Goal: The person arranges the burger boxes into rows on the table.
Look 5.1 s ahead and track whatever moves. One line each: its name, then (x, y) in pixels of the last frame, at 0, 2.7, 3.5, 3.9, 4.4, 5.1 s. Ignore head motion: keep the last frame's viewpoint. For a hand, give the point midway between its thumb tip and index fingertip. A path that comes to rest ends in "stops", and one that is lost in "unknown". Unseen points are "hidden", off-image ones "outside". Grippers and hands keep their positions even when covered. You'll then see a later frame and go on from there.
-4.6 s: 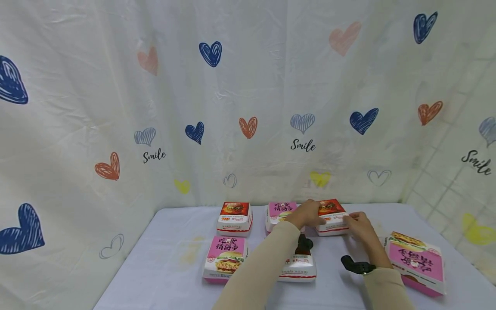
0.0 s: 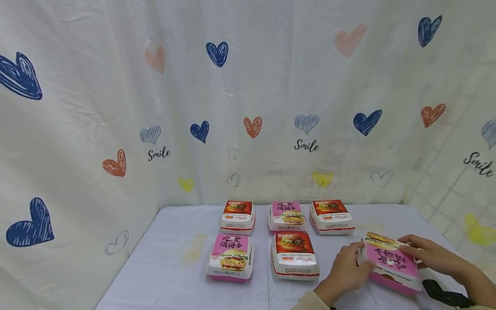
pink and white burger box: (391, 261) (374, 259) (372, 260) stops
left hand: (379, 254) (372, 254) (371, 255) (369, 251) stops

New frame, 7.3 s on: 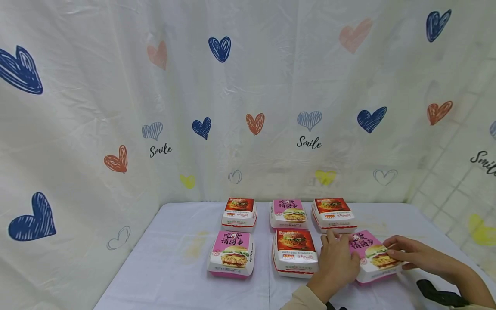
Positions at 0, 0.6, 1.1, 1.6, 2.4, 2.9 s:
left hand: (365, 248) (366, 248) (368, 250) (364, 251) (364, 248) (369, 233)
right hand: (393, 249) (392, 250) (389, 250) (386, 250) (389, 249) (395, 235)

